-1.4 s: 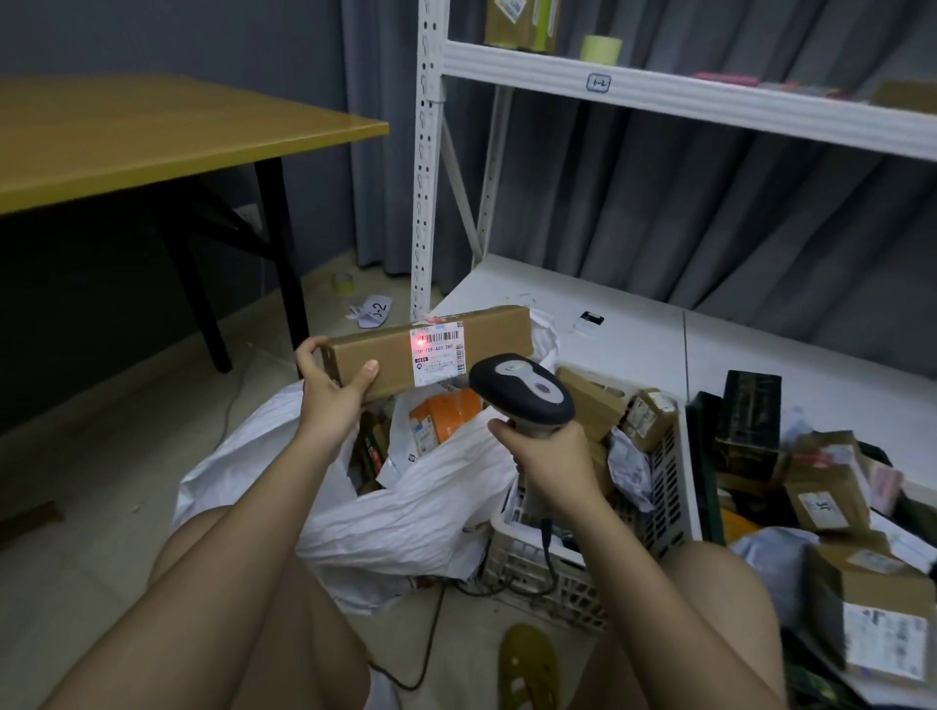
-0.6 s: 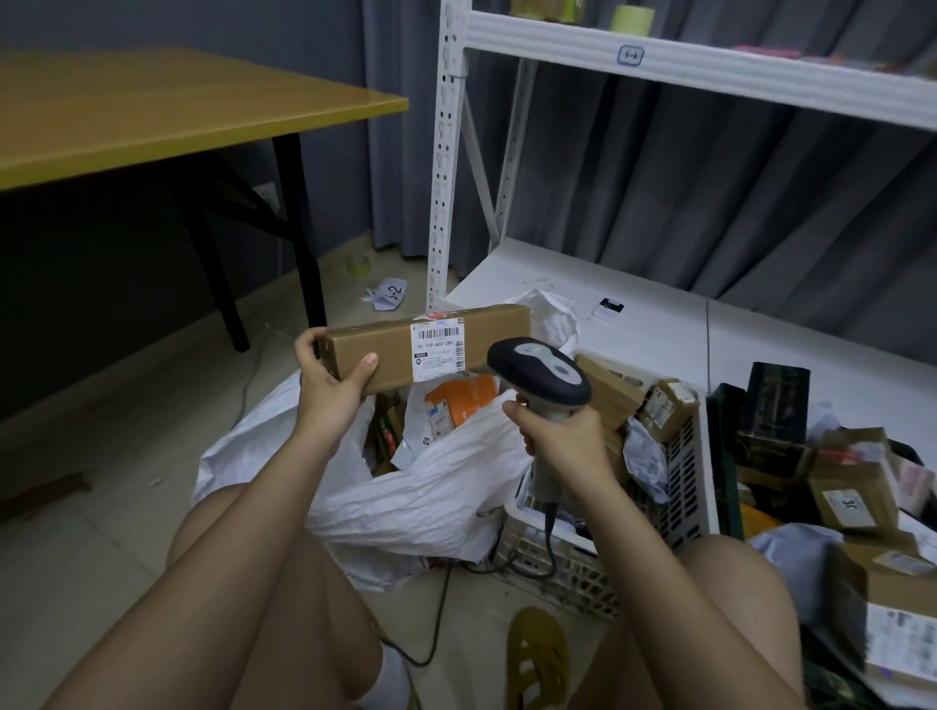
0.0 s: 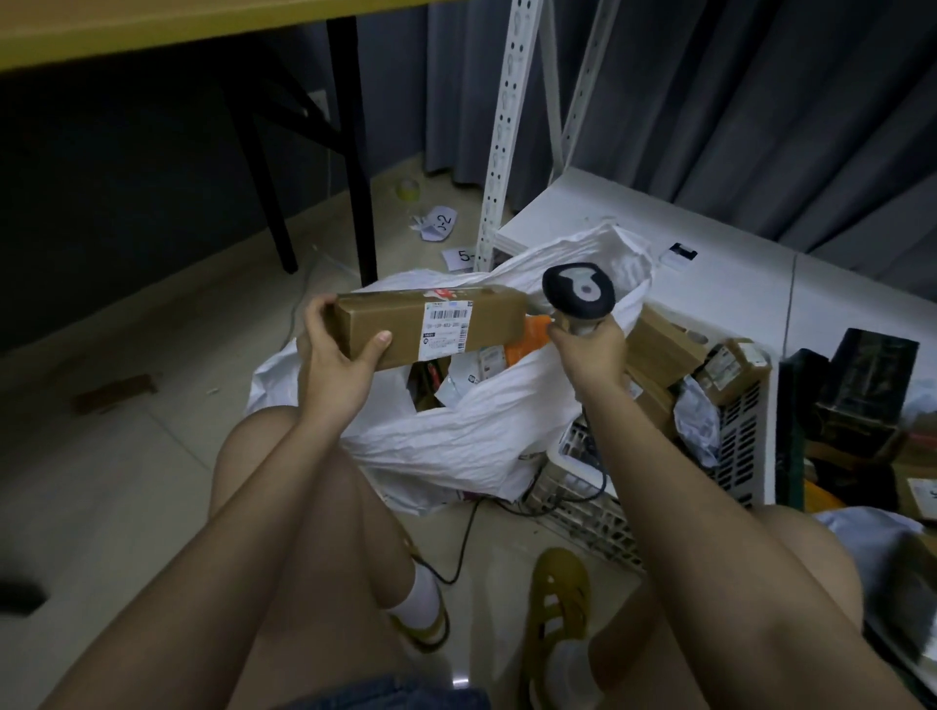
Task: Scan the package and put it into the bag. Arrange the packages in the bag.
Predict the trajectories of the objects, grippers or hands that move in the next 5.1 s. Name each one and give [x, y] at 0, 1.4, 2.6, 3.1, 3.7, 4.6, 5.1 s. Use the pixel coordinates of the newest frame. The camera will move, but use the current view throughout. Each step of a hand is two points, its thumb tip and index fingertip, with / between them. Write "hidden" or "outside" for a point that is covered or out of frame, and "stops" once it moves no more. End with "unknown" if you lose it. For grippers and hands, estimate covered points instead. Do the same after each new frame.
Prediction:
handheld barcode scanner: [580, 303] [657, 344] [632, 194] [633, 246] [750, 181] [727, 271] [736, 280]
long brown cardboard box: [427, 324] [556, 327] [498, 270] [498, 270] hidden hidden hidden
large white woven sack: [447, 403] [450, 380] [449, 364] [440, 371] [482, 351] [435, 346] [427, 307]
left hand: [386, 331]/[335, 295] [512, 345]/[506, 303] [471, 162]/[472, 174] [452, 175]/[456, 170] [480, 79]/[480, 89] [618, 284]/[603, 285] [574, 291]/[571, 298]
right hand: [546, 321]/[569, 318] [615, 354]/[646, 349] [574, 213]/[601, 214] [593, 260]/[611, 260] [688, 211]/[713, 204] [673, 287]/[688, 287] [692, 284]/[711, 287]

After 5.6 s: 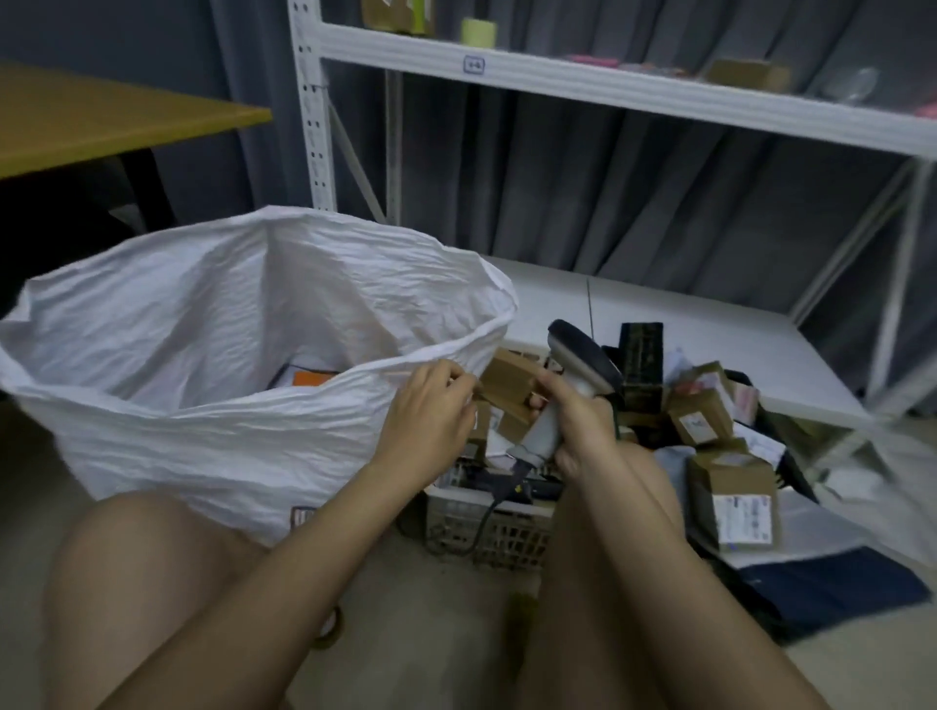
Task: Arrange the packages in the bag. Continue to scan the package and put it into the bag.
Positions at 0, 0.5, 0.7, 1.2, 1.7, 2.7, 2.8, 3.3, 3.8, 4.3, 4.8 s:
handheld barcode scanner: [575, 375] [613, 415] [616, 432] [584, 429] [584, 434] [647, 418] [644, 401] [571, 257] [380, 263] [402, 281] [446, 278]
large white woven sack: [256, 388] [294, 398] stops
black box with white label: [509, 485] [509, 485] [509, 485] [509, 507] [509, 508] [543, 371] [532, 341] [427, 256] [327, 262] [339, 268] [319, 306]
left hand: [471, 404]/[476, 388] [513, 453]/[511, 454] [522, 469]/[517, 471] [509, 460]/[491, 460] [500, 458]/[485, 459] [552, 365]/[537, 316] [535, 340]/[513, 289] [346, 243]/[309, 198] [242, 197]/[208, 138] [269, 200]/[237, 147] [277, 236]/[250, 194]
right hand: [533, 378]/[541, 384] [588, 420]/[595, 425] [594, 432]/[598, 438] [566, 430]/[568, 432] [566, 434]/[566, 439] [611, 401]/[640, 419] [610, 382]/[641, 401] [519, 258]/[554, 258] [369, 303]/[371, 262] [390, 313]/[398, 291] [422, 308]/[435, 293]

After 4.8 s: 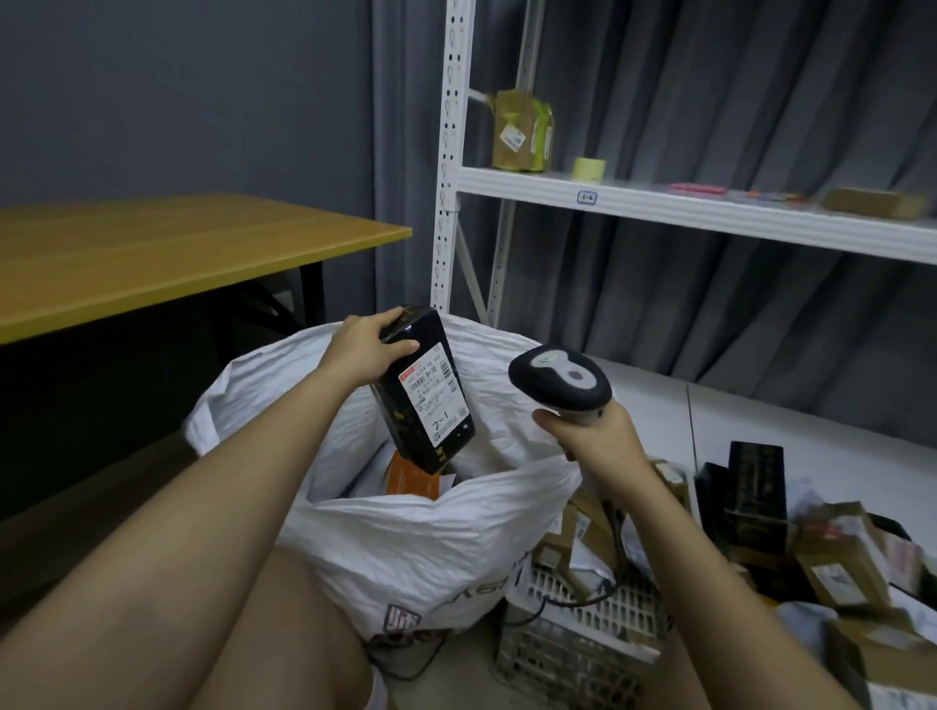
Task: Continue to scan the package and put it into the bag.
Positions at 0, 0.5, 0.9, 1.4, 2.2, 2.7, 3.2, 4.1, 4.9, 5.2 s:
handheld barcode scanner: [562, 391] [639, 453] [739, 506] [737, 541] [746, 530] [783, 509] [691, 423] [592, 410] [653, 464] [741, 505]
black box with white label: [422, 389] [451, 448] stops
small taped brown box: [651, 651] [651, 651] [651, 651] [656, 657] [654, 550] [683, 483] [586, 397] [478, 358] [448, 469] [448, 469]
left hand: [417, 339]/[400, 304] [509, 383]/[508, 358] [666, 472]/[660, 447] [664, 646]/[658, 632] [653, 559]/[638, 515] [694, 546]/[691, 476] [568, 404]/[572, 405] [477, 378]/[454, 346] [501, 413]/[504, 402] [667, 479]/[674, 474]
right hand: [537, 416]/[551, 403] [608, 464]/[618, 471] [705, 508]/[717, 524] [709, 548]/[724, 549] [714, 512]/[727, 530] [742, 481]/[733, 488] [650, 420]/[658, 409] [550, 421]/[570, 444] [618, 463]/[625, 469] [707, 503]/[721, 525]

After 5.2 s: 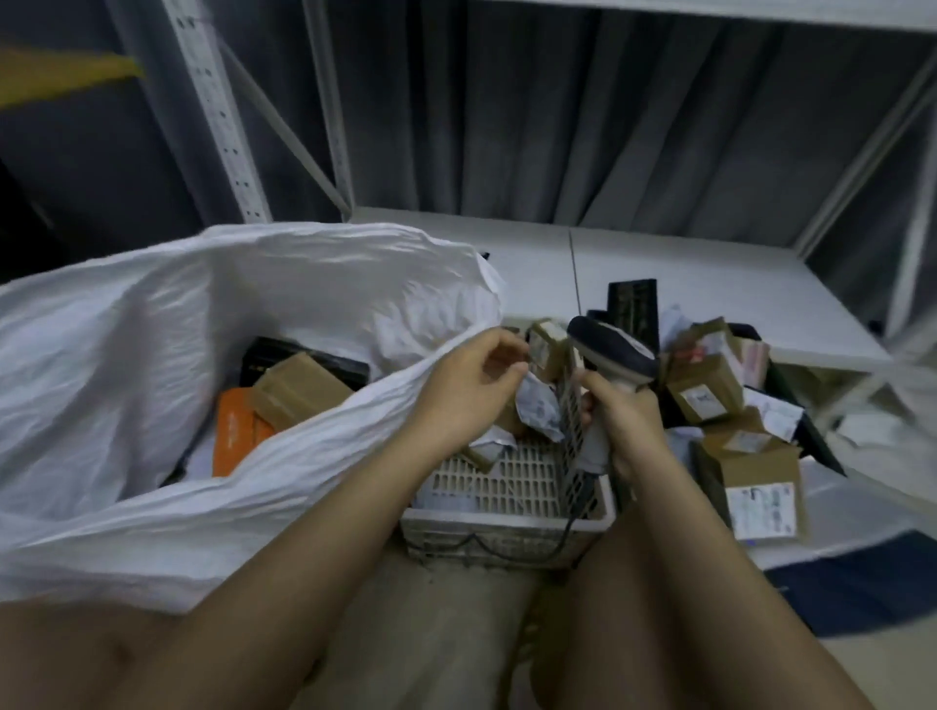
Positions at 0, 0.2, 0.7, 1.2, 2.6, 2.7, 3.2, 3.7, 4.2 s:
handheld barcode scanner: [611, 367] [639, 380] [569, 392] [573, 383] [694, 375] [697, 358] [613, 333] [538, 314] [545, 279]
white mailer marked 010: [447, 502] [447, 502] [478, 509] [473, 508] [586, 379] [574, 369] [492, 340] [472, 422] [446, 348]
left hand: [522, 361]/[530, 354] [547, 408]/[545, 402] [476, 516]/[472, 498] [465, 493]/[463, 499] [527, 321]/[522, 332] [505, 295]/[501, 302] [461, 335]/[435, 236] [457, 373]/[465, 332] [417, 353]/[386, 294]
right hand: [576, 372]/[590, 396] [609, 384]/[623, 399] [548, 408]/[560, 409] [552, 398]/[561, 400] [635, 370]/[668, 365] [631, 362]/[662, 351] [552, 340]/[583, 337] [479, 372]/[486, 330] [487, 284]/[509, 276]

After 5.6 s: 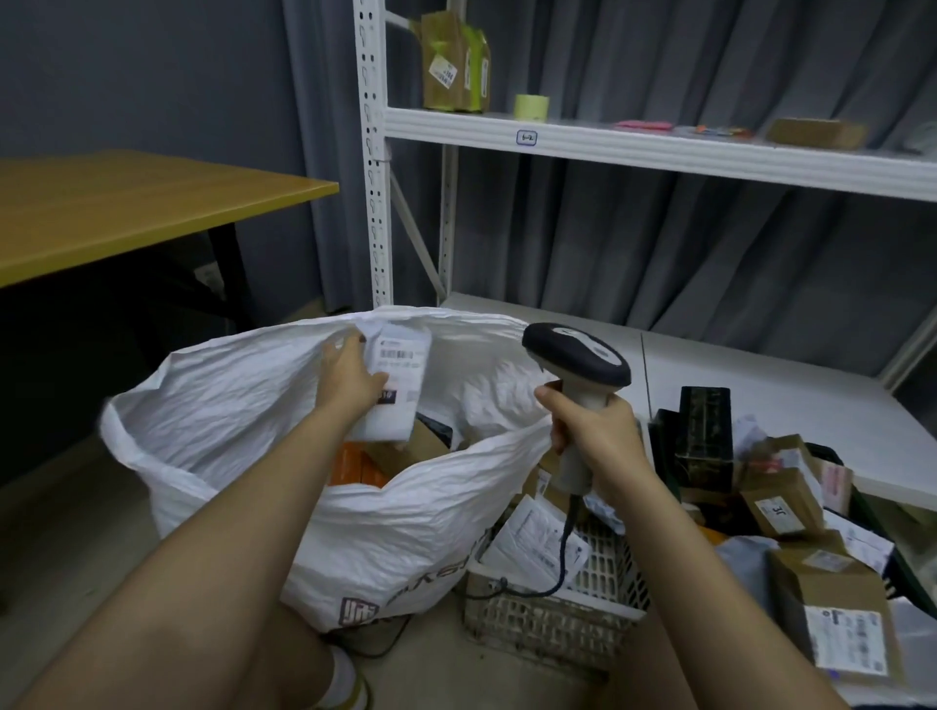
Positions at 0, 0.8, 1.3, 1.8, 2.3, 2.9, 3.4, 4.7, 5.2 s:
handheld barcode scanner: [580, 376] [689, 479] [644, 507] [629, 512] [677, 497] [692, 439] [622, 403] [460, 371] [462, 378]
white mailer marked 010: [387, 381] [347, 432] stops
flat white plastic envelope: [536, 545] [536, 545] [555, 547] [555, 546] [604, 498] [568, 430] [485, 412] [421, 343] [414, 348]
left hand: [387, 371]/[365, 337] [611, 479]/[613, 458] [571, 525]/[563, 511] [553, 528]/[553, 526] [594, 480]/[586, 481] [530, 391]/[529, 392] [425, 376]/[427, 370] [356, 353]/[361, 333] [351, 362]/[358, 341]
right hand: [539, 391]/[545, 403] [656, 485]/[671, 501] [621, 509]/[633, 512] [607, 495]/[619, 511] [646, 478]/[676, 493] [643, 444]/[699, 445] [563, 424]/[619, 412] [422, 398]/[441, 413] [425, 401]/[442, 417]

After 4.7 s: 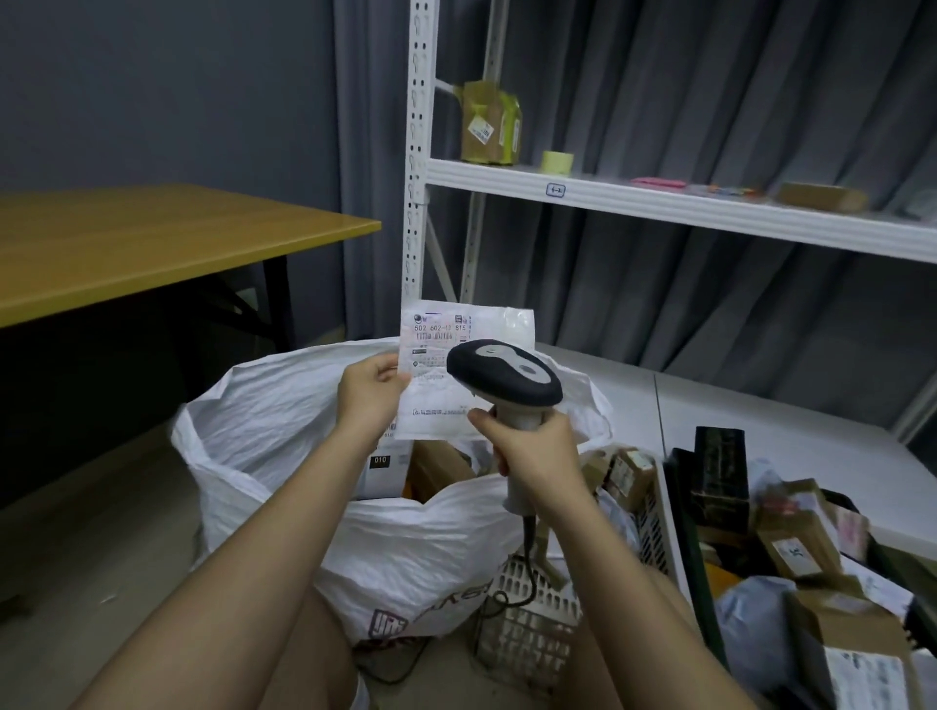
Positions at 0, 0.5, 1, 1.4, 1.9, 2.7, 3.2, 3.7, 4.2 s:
handheld barcode scanner: [508, 392] [509, 399] [558, 417] [678, 461] [741, 499] [699, 489] [731, 430] [652, 367] [579, 378]
flat white plastic envelope: [460, 369] [453, 374] [406, 449] [372, 504] [372, 504] [372, 504] [372, 504] hidden hidden
crumpled white mailer marked 231: [616, 518] [616, 518] [616, 518] [616, 518] [616, 518] [624, 521] [660, 488] [551, 415] [482, 375]
left hand: [407, 373]/[411, 356] [400, 382]/[410, 363] [381, 427]/[374, 391] [567, 439]/[573, 424] [656, 502]/[655, 504] [620, 501]/[616, 507] [670, 428]/[671, 427] [553, 383]/[520, 368] [456, 333]/[444, 355]
right hand: [473, 414]/[490, 429] [475, 418]/[489, 433] [525, 428]/[535, 445] [646, 460]/[656, 468] [713, 496]/[723, 510] [679, 494]/[685, 503] [689, 446]/[696, 435] [594, 370]/[607, 384] [548, 395]/[560, 396]

